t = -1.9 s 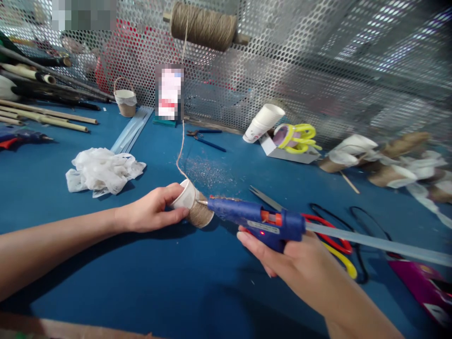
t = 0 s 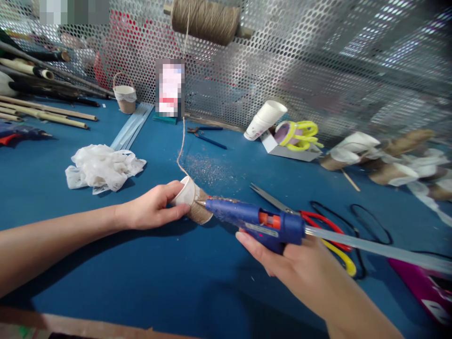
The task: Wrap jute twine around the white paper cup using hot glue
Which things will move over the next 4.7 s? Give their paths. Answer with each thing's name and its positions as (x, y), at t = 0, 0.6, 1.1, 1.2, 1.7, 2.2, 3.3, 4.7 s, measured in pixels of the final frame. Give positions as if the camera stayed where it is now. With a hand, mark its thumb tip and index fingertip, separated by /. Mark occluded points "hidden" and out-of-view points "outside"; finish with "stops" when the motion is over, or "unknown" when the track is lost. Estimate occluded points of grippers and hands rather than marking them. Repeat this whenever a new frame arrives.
left hand: (189, 207)/(195, 203) (187, 212)/(191, 213) (188, 212)/(194, 209) (189, 211)/(195, 206) (186, 213)/(190, 217) (185, 215)/(189, 220) (185, 217)/(189, 222) (187, 214)/(194, 212)

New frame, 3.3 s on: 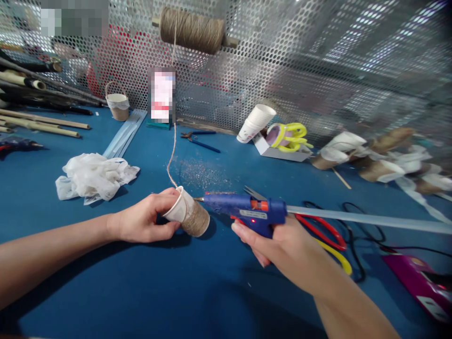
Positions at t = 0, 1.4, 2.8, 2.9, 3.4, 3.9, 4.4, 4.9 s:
blue hot glue gun: (249, 209) (255, 221) (248, 227) (251, 224) (250, 213) (270, 172) (250, 168) (252, 175)
jute twine strand: (174, 151) (174, 151) (174, 151) (174, 151) (174, 151) (174, 151) (174, 151) (165, 147)
left hand: (178, 224)/(182, 229) (180, 221)/(186, 218) (179, 220)/(193, 215) (179, 219)/(191, 215) (179, 222)/(185, 225) (179, 221)/(184, 224) stops
right hand: (233, 224)/(268, 256) (238, 235)/(257, 262) (234, 243)/(266, 285) (236, 240)/(259, 274) (233, 224)/(276, 262) (250, 178)/(248, 190) (246, 163)/(243, 162) (175, 176)/(172, 182)

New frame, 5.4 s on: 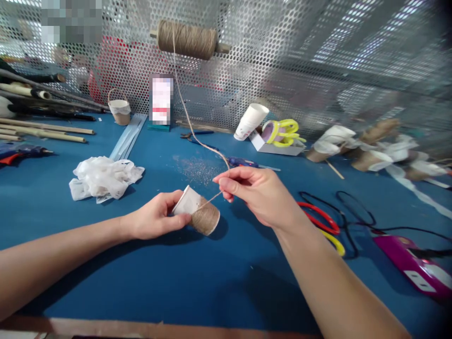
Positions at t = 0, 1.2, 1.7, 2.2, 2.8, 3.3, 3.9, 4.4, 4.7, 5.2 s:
white paper cup partly wrapped in twine: (197, 211) (203, 218) (203, 217) (204, 219) (205, 217) (204, 210) (200, 212) (199, 210) (195, 211) (198, 214)
jute twine strand: (198, 141) (190, 146) (190, 146) (189, 146) (190, 147) (194, 145) (188, 147) (190, 147) (188, 147) (179, 150)
left hand: (191, 218)/(195, 213) (192, 229)/(189, 233) (193, 229)/(190, 234) (193, 231)/(191, 238) (193, 213)/(188, 232) (192, 216)/(198, 224) (191, 207)/(196, 215) (194, 210)/(197, 215) (195, 216)/(194, 213) (197, 220)/(200, 211)
right hand: (215, 180)/(215, 182) (202, 187)/(202, 190) (199, 189)/(200, 195) (199, 187)/(208, 199) (199, 186)/(208, 198) (203, 185)/(212, 196) (200, 191)/(209, 201) (199, 190)/(207, 199) (198, 192)/(203, 200) (224, 169)/(219, 170)

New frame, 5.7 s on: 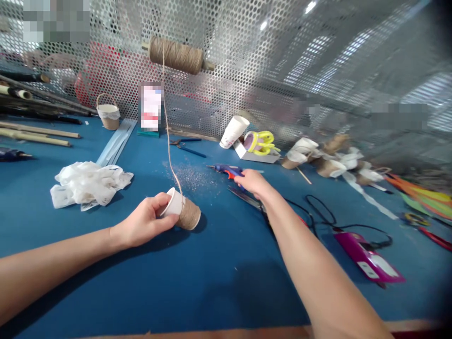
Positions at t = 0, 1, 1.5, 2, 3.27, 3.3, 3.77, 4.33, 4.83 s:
blue hot glue gun: (233, 172) (236, 209) (236, 214) hidden hidden hidden (239, 211) stops
left hand: (179, 218)/(181, 213) (178, 215)/(182, 210) (178, 216)/(183, 211) (177, 217)/(183, 212) (176, 219)/(183, 221) (176, 219)/(183, 221) (175, 221)/(180, 224) stops
right hand: (230, 174)/(231, 172) (224, 223)/(251, 252) (224, 227)/(221, 229) unknown

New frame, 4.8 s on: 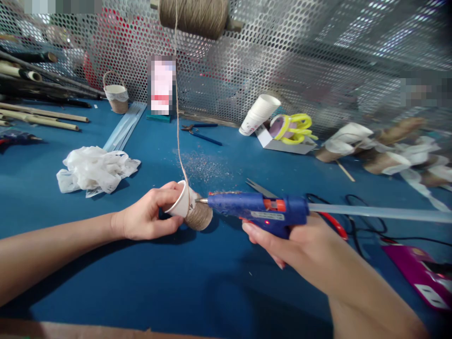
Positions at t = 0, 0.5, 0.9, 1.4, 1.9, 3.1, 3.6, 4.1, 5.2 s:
blue hot glue gun: (263, 209) (258, 220) (263, 209) (258, 203) (256, 219) (262, 212) (259, 216) (257, 203) (258, 161)
left hand: (182, 218)/(186, 224) (182, 215)/(196, 215) (181, 219)/(187, 224) (181, 220)/(184, 227) (182, 214)/(196, 213) (182, 217)/(190, 218) (183, 216)/(193, 216) (181, 219)/(180, 224) (183, 222)/(185, 225)
right hand: (246, 223)/(264, 247) (242, 233)/(264, 264) (246, 225)/(264, 249) (241, 218)/(280, 252) (243, 232)/(273, 269) (245, 226)/(267, 254) (246, 228)/(263, 257) (238, 217)/(270, 241) (256, 161)/(257, 169)

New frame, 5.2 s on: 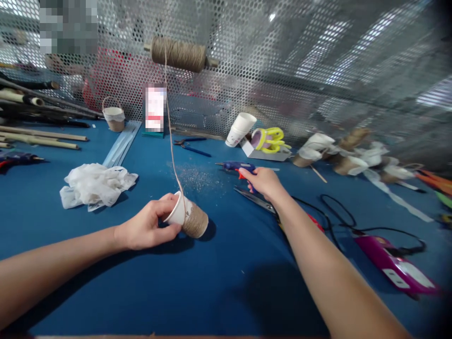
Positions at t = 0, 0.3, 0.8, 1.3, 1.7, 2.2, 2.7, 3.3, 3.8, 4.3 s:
white paper cup partly wrapped in twine: (187, 216) (188, 216) (187, 217) (192, 223) (193, 225) (194, 225) (195, 224) (189, 219) stops
jute twine strand: (172, 155) (172, 155) (200, 149) (201, 155) (198, 155) (193, 154) (192, 156) (190, 156) stops
left hand: (180, 227)/(183, 230) (181, 227)/(182, 230) (183, 227)/(187, 219) (184, 235)/(188, 235) (183, 238)/(180, 242) (182, 240)/(180, 246) (181, 226)/(184, 236) (181, 196)/(173, 203) (169, 178)/(161, 199) (190, 205)/(191, 218)
right hand: (241, 170)/(243, 177) (207, 169)/(204, 178) (200, 193)/(200, 196) (198, 195)/(200, 197) (195, 198)/(198, 201) (195, 195)/(199, 205) (194, 195)/(198, 208) (196, 200)/(201, 209) (194, 204)/(197, 213) (194, 204)/(196, 212)

